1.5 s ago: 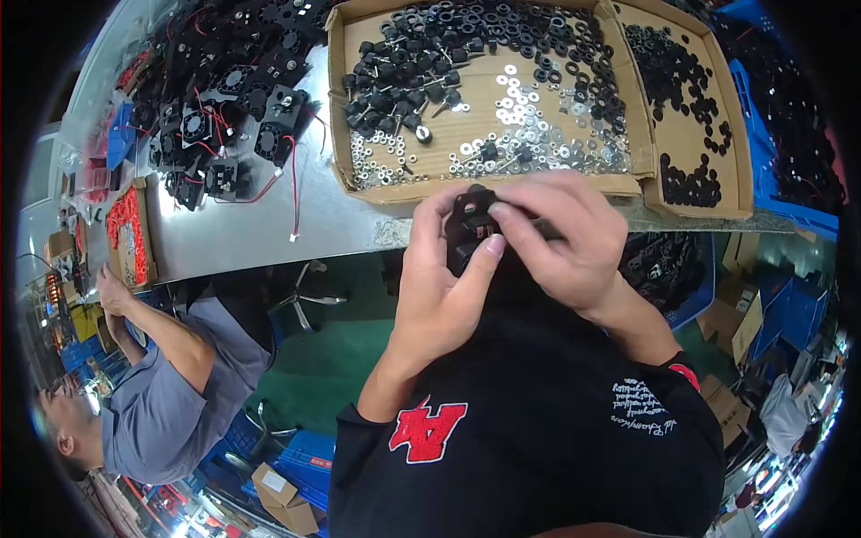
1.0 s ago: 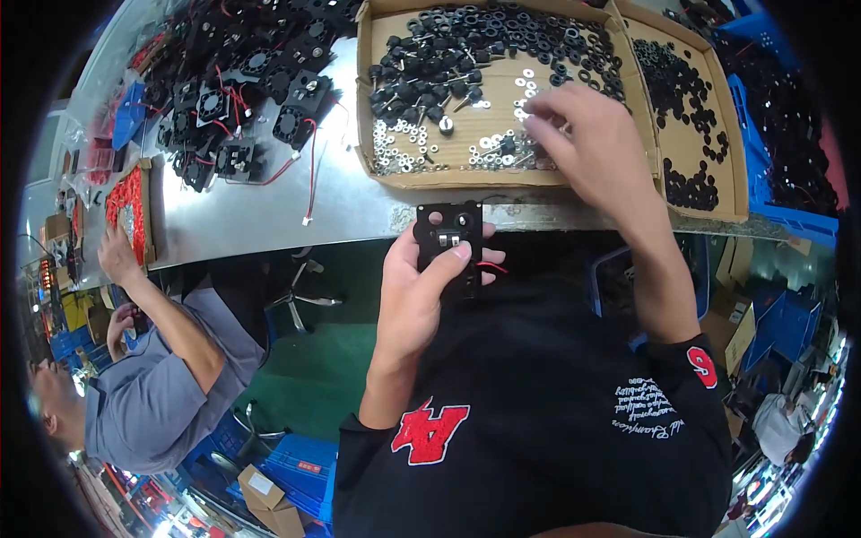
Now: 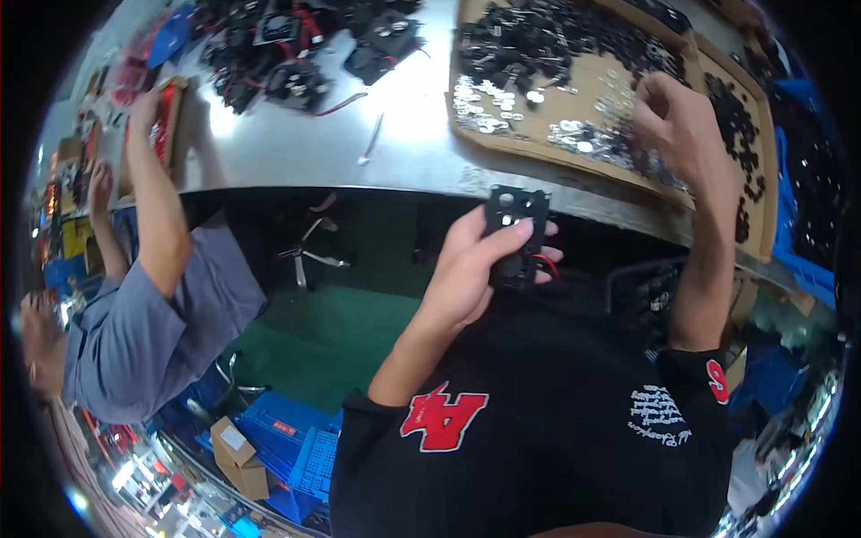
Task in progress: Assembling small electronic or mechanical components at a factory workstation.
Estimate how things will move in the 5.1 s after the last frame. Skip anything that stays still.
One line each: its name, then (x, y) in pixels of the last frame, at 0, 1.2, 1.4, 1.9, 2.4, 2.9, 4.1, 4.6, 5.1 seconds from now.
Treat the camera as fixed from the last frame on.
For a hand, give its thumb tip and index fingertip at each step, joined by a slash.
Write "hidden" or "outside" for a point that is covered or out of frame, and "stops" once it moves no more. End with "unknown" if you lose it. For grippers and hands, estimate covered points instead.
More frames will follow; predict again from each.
black fan bracket with red wire: (515, 237) (559, 232) (553, 237) (531, 233) (541, 235) (546, 237) (557, 235) (555, 233) (551, 231)
silver washer: hidden (588, 217) (571, 218) (549, 212) hidden hidden hidden hidden hidden
small silver nut: hidden hidden hidden hidden (564, 211) hidden (586, 224) (580, 217) (582, 215)
left hand: (528, 219)/(539, 209) (584, 240)/(571, 213) (580, 237)/(570, 217) (556, 232)/(549, 209) (569, 232)/(564, 211) (575, 236)/(567, 213) (580, 240)/(570, 214) (575, 236)/(566, 212) (570, 248)/(550, 206)
right hand: (641, 102)/(649, 104) (599, 225)/(600, 211) (640, 194)/(642, 188) (644, 124)/(648, 122) (582, 223)/(573, 203) (591, 226)/(583, 203) (601, 237)/(600, 229) (602, 232)/(597, 215) (596, 234)/(601, 218)

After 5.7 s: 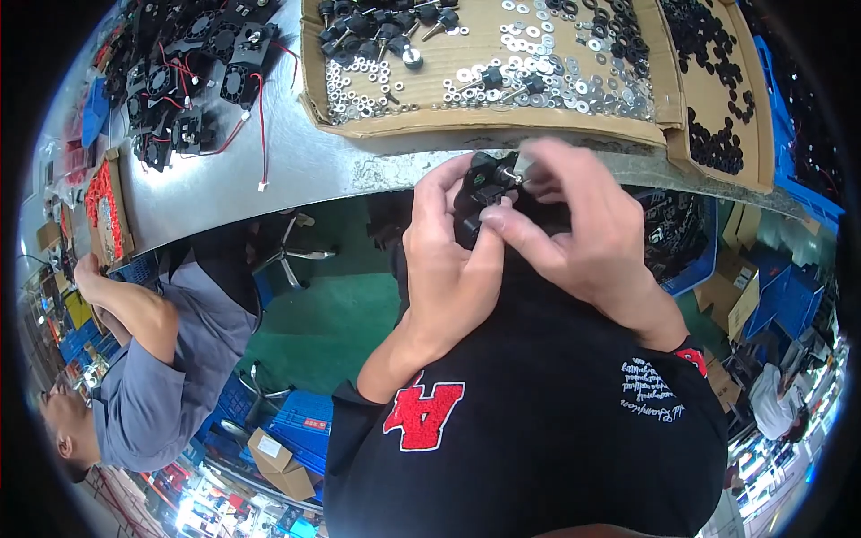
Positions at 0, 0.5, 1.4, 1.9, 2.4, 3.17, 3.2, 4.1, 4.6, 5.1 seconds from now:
black fan bracket with red wire: (482, 195) (463, 197) (460, 196) (454, 190) (387, 187) (245, 63) stops
black fan bracket with red wire: hidden hidden hidden hidden hidden hidden hidden (577, 117) (536, 121) (513, 205)
small silver nut: (513, 176) (487, 167) hidden hidden hidden hidden hidden hidden hidden hidden
left hand: (502, 203)/(470, 158) (487, 200)/(438, 157) (489, 198)/(425, 163) (488, 187)/(423, 158) (411, 188)/(399, 144) (237, 105)/(214, 103) (268, 116)/(249, 109) (573, 187)/(533, 56) (534, 185)/(483, 83) (554, 236)/(499, 109)
right hand: (498, 207)/(534, 163) (481, 191)/(517, 160) (478, 222)/(498, 180) (474, 228)/(488, 183) (509, 218)/(522, 177) (770, 64)/(780, 79) (771, 59)/(781, 75) (640, 56)/(620, 79) (591, 140)/(554, 83) (546, 183)/(517, 134)

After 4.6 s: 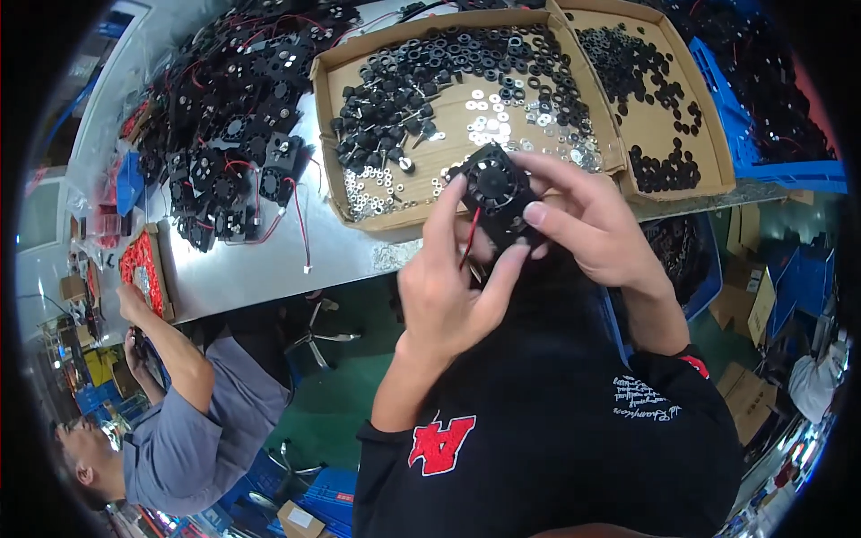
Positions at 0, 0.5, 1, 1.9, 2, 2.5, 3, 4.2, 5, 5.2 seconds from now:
black fan bracket with red wire: (502, 199) (496, 265) (407, 278) (450, 256) (443, 263) (432, 251) (469, 241) (462, 243) (476, 249) (480, 254)
black knob with threaded stud: hidden hidden hidden hidden hidden (474, 147) (524, 225) (509, 234) (525, 238) (528, 241)
black rubber washer: hidden hidden hidden hidden hidden hidden hidden hidden (586, 220) (558, 228)
left hand: (511, 247)/(459, 179) (537, 286)/(475, 195) (439, 259)/(396, 237) (489, 260)/(480, 237) (483, 268)/(472, 246) (470, 248)/(470, 226) (510, 254)/(502, 227) (504, 243)/(502, 233) (531, 245)/(515, 239) (537, 248)/(516, 239)
right hand: (541, 204)/(513, 166) (514, 244)/(491, 211) (456, 84)/(458, 71) (481, 95)/(478, 84) (461, 83)/(461, 74) (494, 164)/(481, 141) (542, 238)/(528, 209) (619, 112)/(621, 99) (603, 228)/(591, 199) (573, 235)/(562, 208)

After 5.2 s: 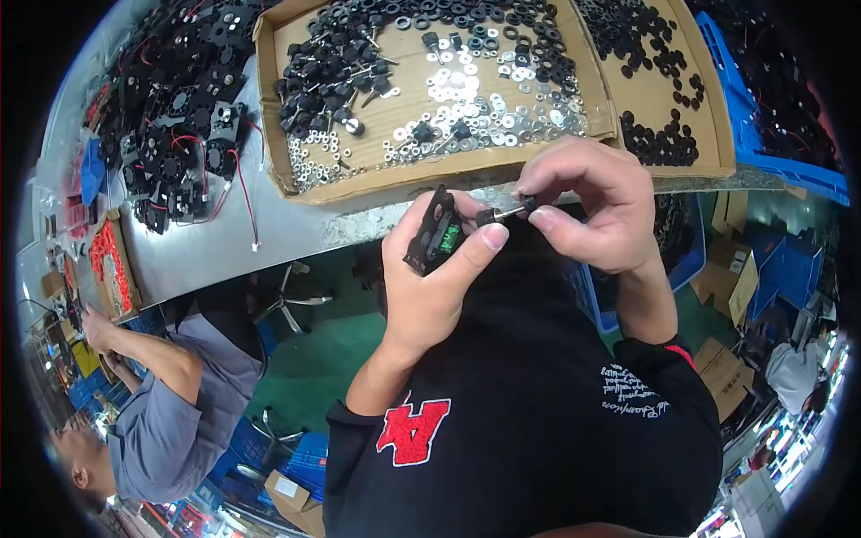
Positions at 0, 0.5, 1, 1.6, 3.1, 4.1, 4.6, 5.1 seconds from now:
black fan bracket with red wire: (435, 231) (436, 228) (442, 219) (472, 212) (448, 222) (424, 228) (401, 232) (382, 234)
black knob with threaded stud: (491, 217) (499, 218) (493, 219) (471, 209) (481, 215) (444, 208) (418, 207) (391, 206)
black rubber washer: (527, 204) (507, 217) hidden hidden hidden hidden hidden hidden
left hand: (501, 227)/(479, 213) (504, 230)/(491, 212) (464, 264)/(484, 211) (500, 247)/(433, 158) (455, 240)/(433, 172) (450, 235)/(427, 189) (416, 235)/(415, 199) (395, 230)/(388, 196)
right hand: (546, 213)/(534, 182) (520, 236)/(505, 197) (518, 220)/(500, 186) (505, 209)/(492, 174) (508, 210)/(480, 178) (455, 192)/(441, 176) (437, 189)/(429, 187) (524, 29)/(529, 10)

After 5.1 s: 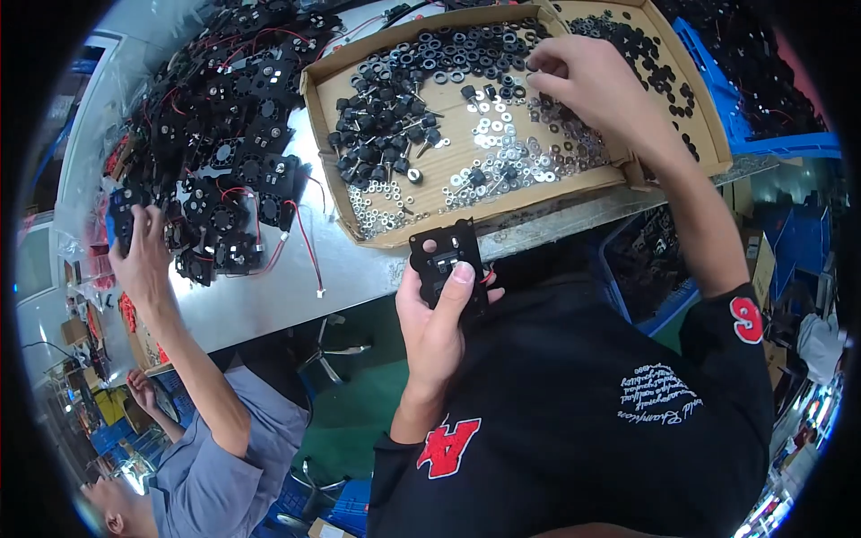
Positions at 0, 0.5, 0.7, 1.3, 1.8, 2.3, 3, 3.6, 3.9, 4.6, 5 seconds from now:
black fan bracket with red wire: (449, 269) (455, 275) (467, 272) (486, 270) (474, 272) (460, 284) (469, 286) (485, 273) (491, 270) (467, 290) (445, 296)
black knob with threaded stud: (455, 243) (461, 245) (478, 241) (499, 240) (486, 243) (472, 254) (480, 255) (500, 244) (504, 241) (478, 260) (453, 266)
black spacer ring: hidden (515, 120) (493, 240) (499, 240) (486, 243) (472, 254) (480, 255) (500, 244) hidden hidden hidden
silver washer: hidden hidden hidden hidden hidden hidden hidden (514, 229) (504, 243) (478, 260) (453, 266)
left hand: (465, 263)/(447, 235) (460, 267)/(446, 234) (476, 260)/(464, 231) (500, 259)/(488, 232) (484, 263)/(474, 238) (466, 275)/(463, 248) (477, 278)/(470, 251) (498, 265)/(488, 239) (505, 260)/(495, 239) (475, 282)/(468, 254) (448, 291)/(446, 260)
right hand: (542, 74)/(542, 55) (532, 122)/(521, 110) (515, 242)/(486, 222) (531, 241)/(512, 217) (529, 194)/(518, 174) (500, 111)/(500, 101) (523, 100)/(509, 102) (534, 226)/(526, 209) (529, 249)/(521, 240) (481, 159)/(483, 145) (464, 139)/(475, 131)

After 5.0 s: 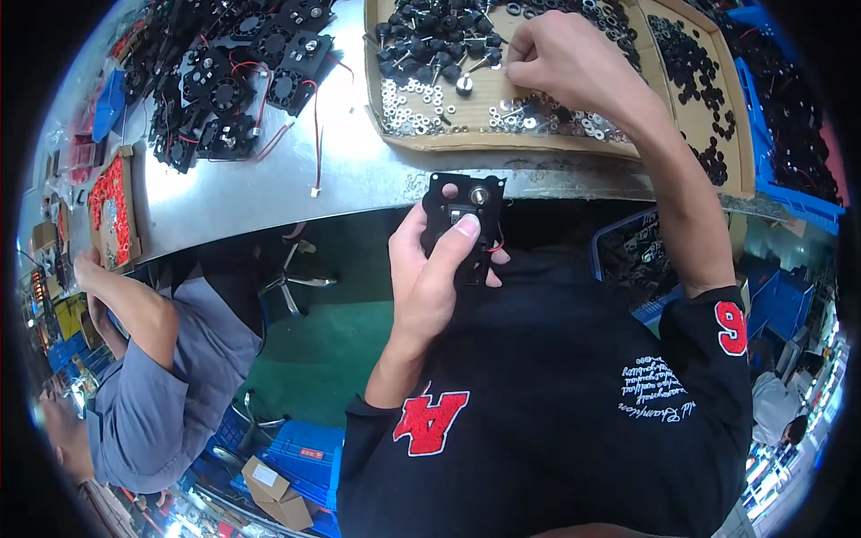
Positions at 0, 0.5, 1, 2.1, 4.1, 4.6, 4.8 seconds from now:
black fan bracket with red wire: (461, 226) (492, 216) (505, 213) (511, 195) stops
black knob with threaded stud: (479, 195) (513, 187) hidden hidden (522, 168) (514, 161) (514, 162)
silver washer: (479, 195) (513, 187) hidden hidden hidden hidden hidden
small silver nut: hidden (518, 184) hidden (537, 172) (549, 176) (542, 173) (540, 177)
left hand: (471, 218)/(468, 190) (509, 208)/(500, 182) (529, 205)/(512, 182) (534, 195)/(515, 181) (531, 203)/(515, 158) (515, 198)/(501, 148) (515, 197)/(499, 147)
right hand: (520, 75)/(530, 73) (548, 200)/(532, 184) (552, 199)/(543, 176) (560, 186)/(557, 167) (550, 203)/(568, 173) (533, 194)/(547, 167) (530, 218)/(538, 195)

